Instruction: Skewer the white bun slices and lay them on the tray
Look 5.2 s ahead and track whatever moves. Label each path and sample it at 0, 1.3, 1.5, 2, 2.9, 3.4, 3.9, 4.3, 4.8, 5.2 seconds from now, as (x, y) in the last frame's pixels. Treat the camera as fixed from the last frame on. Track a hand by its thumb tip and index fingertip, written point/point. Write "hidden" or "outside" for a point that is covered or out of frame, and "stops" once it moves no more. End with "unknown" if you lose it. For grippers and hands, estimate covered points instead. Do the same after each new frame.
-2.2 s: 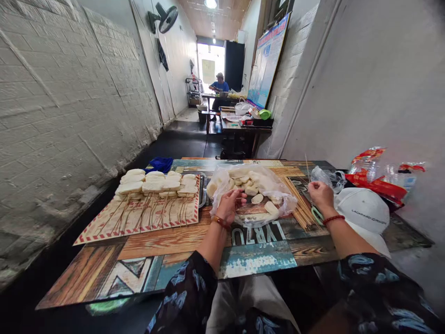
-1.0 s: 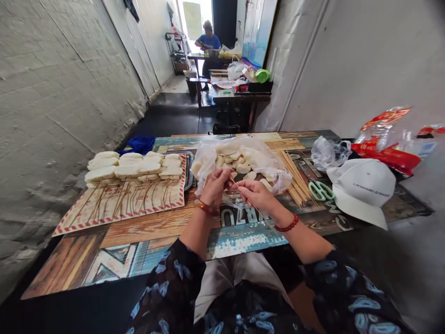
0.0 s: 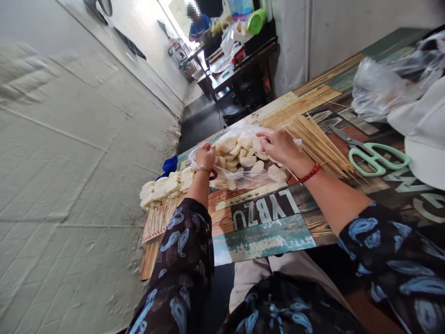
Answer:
bamboo skewer: (284, 164) (286, 177) (285, 176) (295, 172) (287, 178) (276, 183) (263, 183) (256, 189) (263, 203) (263, 205)
white bun slice: hidden hidden hidden hidden hidden (229, 176) (226, 177) (220, 175) stops
clear plastic bag of bun slices: (245, 158) (244, 165) (244, 165) (238, 168) (249, 166) stops
left hand: (215, 147)/(215, 149) (230, 200)/(231, 204) (225, 195)/(226, 197) (256, 184)/(261, 182) (247, 171)/(248, 166) (229, 180)/(228, 177) (227, 182)/(223, 171) (224, 179)/(224, 172) (217, 174)/(223, 172) (215, 175)/(221, 173)
right hand: (261, 140)/(256, 137) (257, 163)/(252, 156) (258, 165)/(253, 158) (267, 157)/(262, 150) (261, 163)/(254, 157) (250, 172)/(246, 166) (244, 178)/(243, 173) (243, 185)/(242, 183) (243, 192)/(242, 194) (243, 194)/(240, 195)

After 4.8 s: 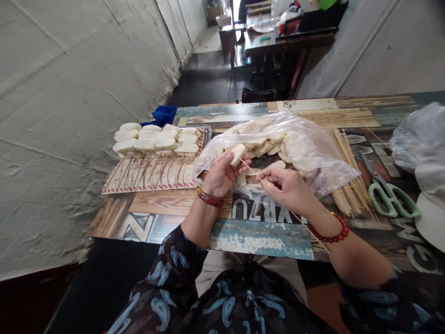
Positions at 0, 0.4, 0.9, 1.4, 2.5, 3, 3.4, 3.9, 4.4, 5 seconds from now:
bamboo skewer: (282, 202) (282, 205) (283, 205) (284, 205) (271, 193) stops
white bun slice: (237, 154) (235, 155) (236, 156) (237, 156) (233, 158) (240, 163) (239, 163) (243, 168) (245, 170) (248, 170)
left hand: (236, 151)/(241, 150) (234, 151)/(240, 151) (236, 152)/(241, 152) (240, 155)/(241, 150) (228, 155)/(235, 150) (235, 159)/(244, 154) (229, 160)/(241, 155) (237, 166)/(247, 160) (238, 166)/(249, 161) (243, 166)/(250, 163)

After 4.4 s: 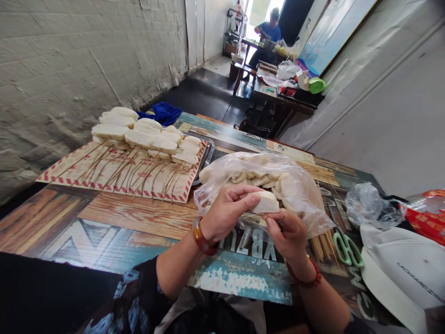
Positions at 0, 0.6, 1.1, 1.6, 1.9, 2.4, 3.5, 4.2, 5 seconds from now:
bamboo skewer: (275, 231) (274, 229) (272, 234) (273, 233) (279, 230) (288, 217) (297, 247) (280, 247) (281, 245)
white bun slice: (264, 202) (266, 203) (257, 192) (260, 198) (261, 198) (276, 185) (281, 216) (266, 215) (265, 213)
white bun slice: hidden hidden hidden hidden hidden hidden (262, 184) (251, 182) (252, 183)
clear plastic bag of bun slices: (264, 188) (264, 188) (264, 188) (264, 188) (264, 188) (252, 179) (261, 186) stops
left hand: (262, 198)/(266, 194) (265, 198)/(266, 196) (259, 187)/(257, 184) (265, 193)/(260, 190) (254, 185)/(251, 177) (238, 162)/(242, 155) (266, 179)/(264, 178) (251, 178)/(254, 178) (253, 179)/(256, 179)
right hand: (270, 217)/(264, 224) (266, 214)/(262, 221) (256, 212)/(254, 217) (256, 212)/(257, 220) (265, 210)/(263, 216) (280, 196)/(276, 200) (287, 230)/(281, 232) (270, 229)/(263, 234) (271, 227)/(264, 230)

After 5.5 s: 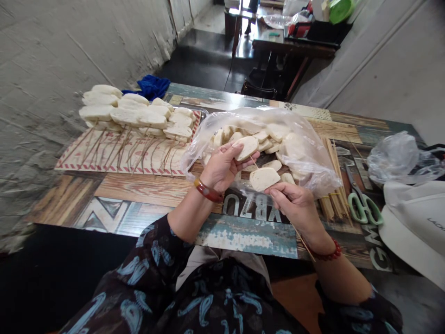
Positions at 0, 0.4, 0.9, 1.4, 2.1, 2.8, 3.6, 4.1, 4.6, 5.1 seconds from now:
bamboo skewer: (282, 208) (282, 206) (280, 204) (278, 201) (282, 204) (284, 204) (285, 206) (284, 206) (282, 202) (271, 196)
white bun slice: (264, 179) (265, 179) (265, 178) (266, 176) (276, 188) (278, 189) (279, 191) (279, 190) (276, 186) (261, 175)
white bun slice: (245, 148) (248, 149) (250, 151) (253, 152) (258, 166) (258, 168) (262, 170) (263, 171) (262, 167) (250, 154)
left hand: (247, 143)/(249, 143) (251, 144)/(252, 145) (255, 145)/(256, 146) (259, 149)/(262, 148) (264, 163)/(274, 156) (259, 161)/(273, 158) (265, 166)/(279, 164) (266, 166)/(279, 163) (267, 162)/(276, 158) (264, 157)/(263, 153)
right hand: (271, 191)/(264, 195) (270, 191)/(263, 194) (269, 190)/(263, 195) (269, 189)/(264, 194) (274, 193)/(275, 206) (274, 195)/(274, 207) (274, 196)/(275, 208) (273, 194)/(277, 209) (272, 192)/(275, 207) (265, 190)/(259, 195)

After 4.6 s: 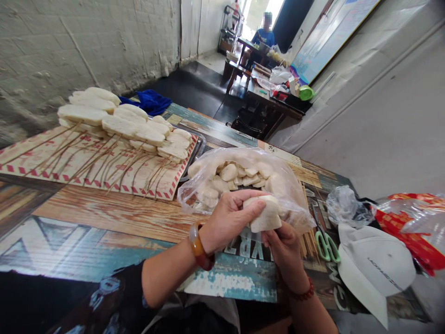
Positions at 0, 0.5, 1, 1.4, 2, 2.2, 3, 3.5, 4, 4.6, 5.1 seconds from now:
bamboo skewer: (271, 239) (261, 233) (258, 238) (257, 239) (263, 236) (270, 238) (282, 235) (271, 239) (269, 237) stops
white bun slice: (266, 223) (254, 210) (252, 209) (251, 211) (256, 215) (260, 212) (273, 210) (261, 218) (259, 215) stops
white bun slice: (263, 206) (251, 191) (252, 190) (251, 193) (256, 198) (254, 194) (267, 193) (252, 200) (250, 198) stops
left hand: (271, 204)/(273, 198) (266, 197)/(260, 191) (265, 195)/(260, 192) (261, 189)/(257, 187) (259, 186)/(257, 185) (239, 167)/(237, 161) (244, 175)/(235, 171) (240, 172)/(235, 172) (242, 172)/(234, 172) (244, 173)/(234, 171) (246, 176)/(236, 173)
right hand: (263, 228)/(263, 244) (257, 226)/(249, 231) (252, 225)/(248, 231) (251, 227)/(249, 234) (255, 226)/(252, 233) (263, 223)/(259, 227) (276, 221)/(270, 224) (264, 228)/(258, 233) (261, 226)/(256, 231) stops

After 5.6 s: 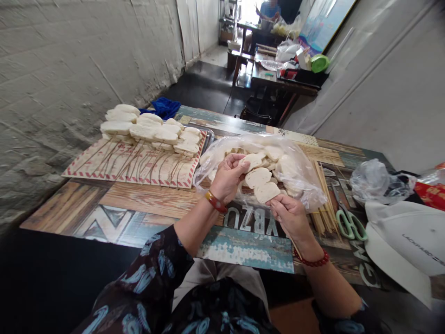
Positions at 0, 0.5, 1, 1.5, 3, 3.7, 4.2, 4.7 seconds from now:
bamboo skewer: (278, 211) (275, 211) (273, 209) (275, 211) (278, 215) (264, 206) (266, 205) (268, 208)
white bun slice: (267, 192) (264, 194) (265, 195) (268, 196) (273, 205) (256, 188) stops
white bun slice: (258, 178) (256, 180) (260, 181) (265, 183) (273, 194) (249, 175) stops
white bun slice: (251, 162) (248, 164) (249, 165) (253, 169) (259, 177) (244, 162) (245, 160) (248, 160)
left hand: (253, 161)/(244, 160) (245, 152)/(250, 155) (255, 162)/(256, 159) (260, 167)/(262, 164) (265, 174)/(272, 171) (239, 149)/(242, 150) (260, 166)/(260, 165) (249, 153)/(254, 156)
right hand: (269, 201)/(266, 206) (268, 203)/(264, 208) (267, 204)/(264, 210) (267, 204)/(265, 213) (270, 208)/(273, 221) (262, 205)/(257, 210) stops

